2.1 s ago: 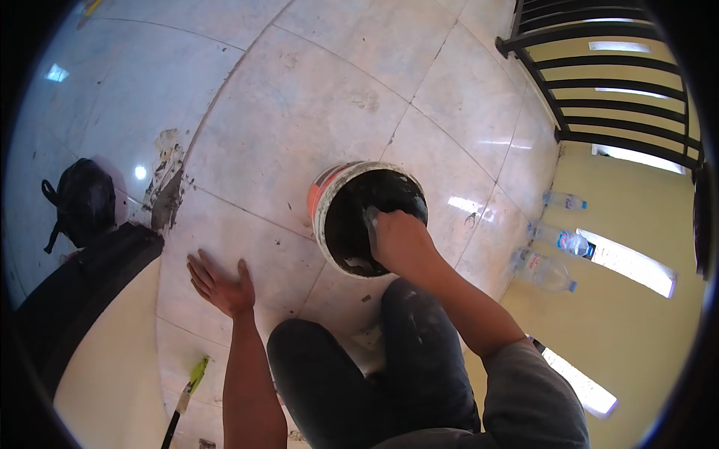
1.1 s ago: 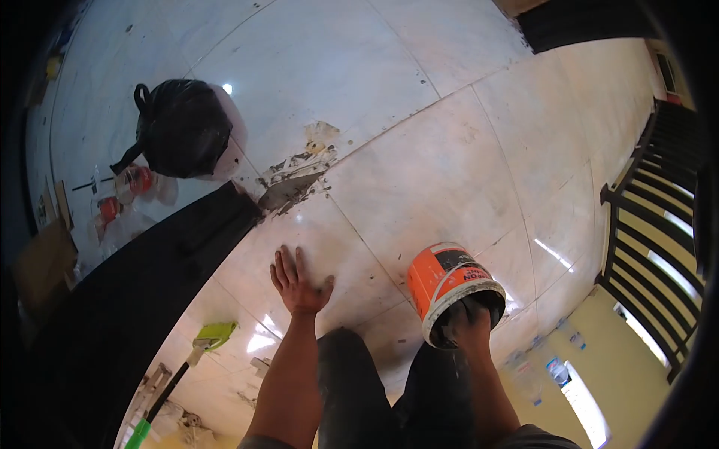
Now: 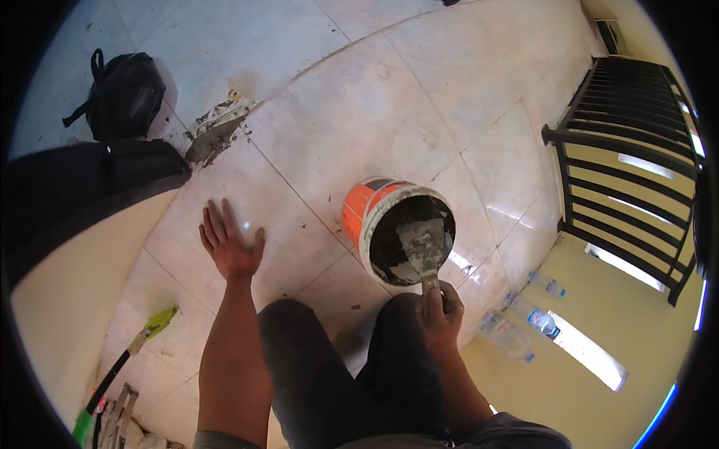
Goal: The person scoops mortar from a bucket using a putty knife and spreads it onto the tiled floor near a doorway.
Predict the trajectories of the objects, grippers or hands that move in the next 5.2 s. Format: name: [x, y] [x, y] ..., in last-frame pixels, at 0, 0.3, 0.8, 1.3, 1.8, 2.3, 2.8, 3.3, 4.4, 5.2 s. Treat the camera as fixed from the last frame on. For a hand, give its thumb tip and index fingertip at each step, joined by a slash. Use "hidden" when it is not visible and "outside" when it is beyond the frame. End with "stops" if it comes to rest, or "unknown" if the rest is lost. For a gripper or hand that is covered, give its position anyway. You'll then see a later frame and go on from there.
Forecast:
metal putty knife: [427, 260] [432, 278] [398, 273] [246, 157] [241, 161] [242, 156] [237, 157] [241, 159] [246, 156] [248, 150]
right hand: [432, 287]/[423, 284] [423, 303]/[423, 295] [388, 303]/[382, 291] [249, 177]/[252, 169] [244, 181]/[247, 170] [246, 177]/[247, 167] [242, 176]/[244, 165] [245, 177]/[248, 165] [248, 172]/[252, 161] [252, 168]/[254, 158]

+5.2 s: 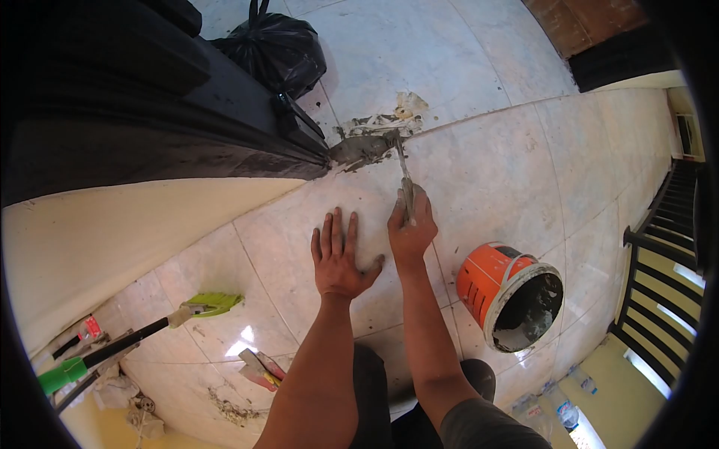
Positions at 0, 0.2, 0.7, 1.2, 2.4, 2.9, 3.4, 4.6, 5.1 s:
metal putty knife: [406, 174] [407, 174] [409, 173] [407, 173] [364, 183] [402, 178] [413, 153] [410, 131] [428, 121]
right hand: [403, 194]/[409, 184] [404, 192]/[410, 182] [406, 194]/[412, 184] [404, 192]/[414, 169] [369, 211]/[371, 185] [401, 204]/[408, 181] [416, 185]/[430, 169] [416, 145]/[416, 120] [437, 127]/[436, 108]

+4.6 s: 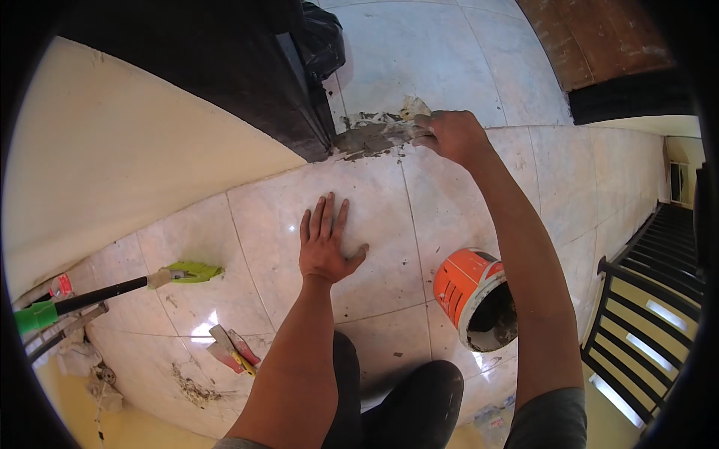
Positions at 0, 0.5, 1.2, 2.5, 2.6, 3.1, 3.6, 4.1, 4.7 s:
metal putty knife: [412, 132] [429, 126] [443, 133] [502, 355] [487, 348] [486, 367] [444, 371] [430, 167] [388, 176]
right hand: [416, 145]/[418, 123] [437, 133]/[439, 115] [469, 133]/[470, 127] [491, 369]/[500, 370] [478, 364]/[484, 367] [481, 383]/[487, 385] [431, 393]/[453, 376] [427, 189]/[434, 173] [376, 196]/[389, 184]

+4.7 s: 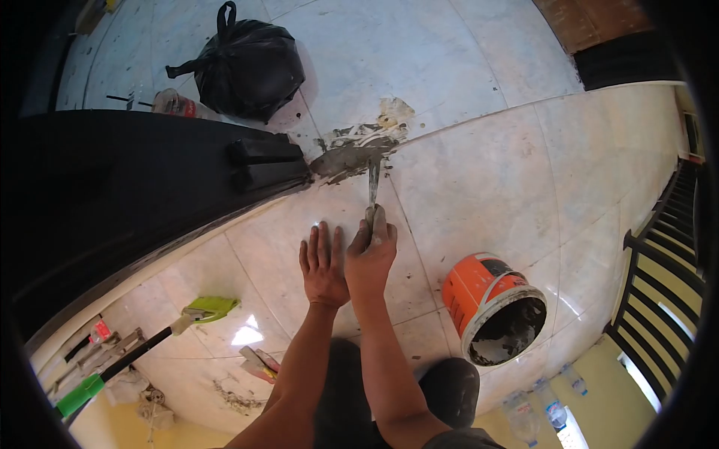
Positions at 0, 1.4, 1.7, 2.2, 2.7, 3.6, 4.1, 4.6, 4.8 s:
metal putty knife: [373, 198] [355, 204] [350, 204] [344, 200] [355, 197] [366, 191] [387, 208] [359, 192] [347, 195]
left hand: [356, 262]/[335, 228] [341, 252]/[336, 229] [352, 260]/[337, 229] [359, 264]/[339, 230] [361, 270]/[337, 230] [365, 269]/[337, 229] [362, 270]/[337, 229] [355, 263]/[337, 229] [346, 254]/[334, 227]
right hand: [363, 223]/[376, 205] [342, 235]/[349, 218] [346, 230]/[355, 209] [347, 233]/[347, 209] [363, 233]/[357, 209] [364, 218]/[364, 194] [379, 239]/[389, 217] [348, 221]/[362, 198] [335, 229]/[348, 206]

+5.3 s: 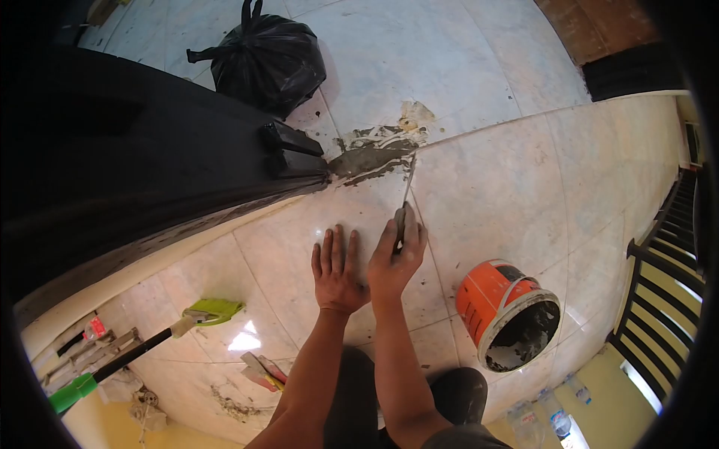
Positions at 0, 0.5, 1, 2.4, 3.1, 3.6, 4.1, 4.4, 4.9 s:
metal putty knife: [406, 196] [391, 192] [398, 186] [350, 167] [353, 171] [355, 175] [344, 171] [357, 171] [434, 262]
right hand: [392, 224]/[404, 205] [382, 219]/[395, 199] [393, 212]/[394, 185] [357, 201]/[359, 174] [364, 206]/[364, 181] [363, 207]/[365, 183] [360, 201]/[361, 183] [367, 202]/[363, 185] [430, 305]/[433, 275]

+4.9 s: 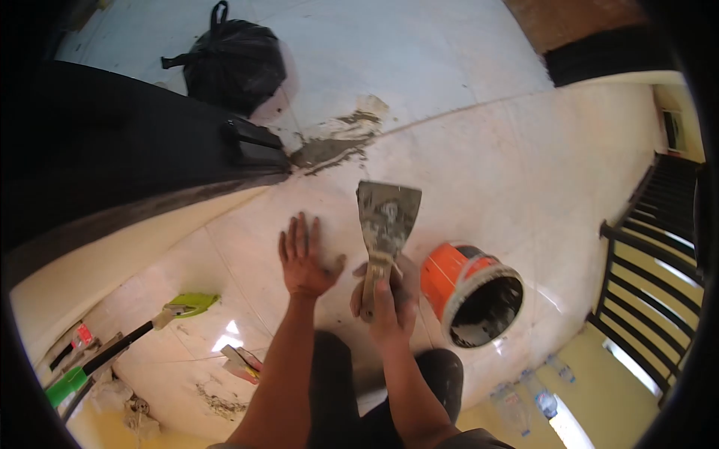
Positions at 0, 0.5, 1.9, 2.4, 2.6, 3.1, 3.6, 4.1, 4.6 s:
metal putty knife: [384, 241] [478, 339] [481, 352] [520, 371] [534, 363] [494, 349] [519, 364] [510, 355] [460, 376]
left hand: [341, 257]/[315, 219] [344, 265]/[316, 222] [427, 353]/[456, 336] [392, 364]/[404, 344] [364, 382]/[372, 355] [332, 374]/[350, 349] [324, 377]/[344, 350] [328, 374]/[346, 347] [287, 313]/[277, 286]
right hand: [382, 281]/[384, 254] [461, 360]/[474, 351] [486, 369]/[475, 360] [511, 391]/[524, 376] [534, 376]/[539, 362] [500, 358]/[504, 354] [495, 390]/[497, 383] [491, 376]/[500, 370] [454, 402]/[449, 386]

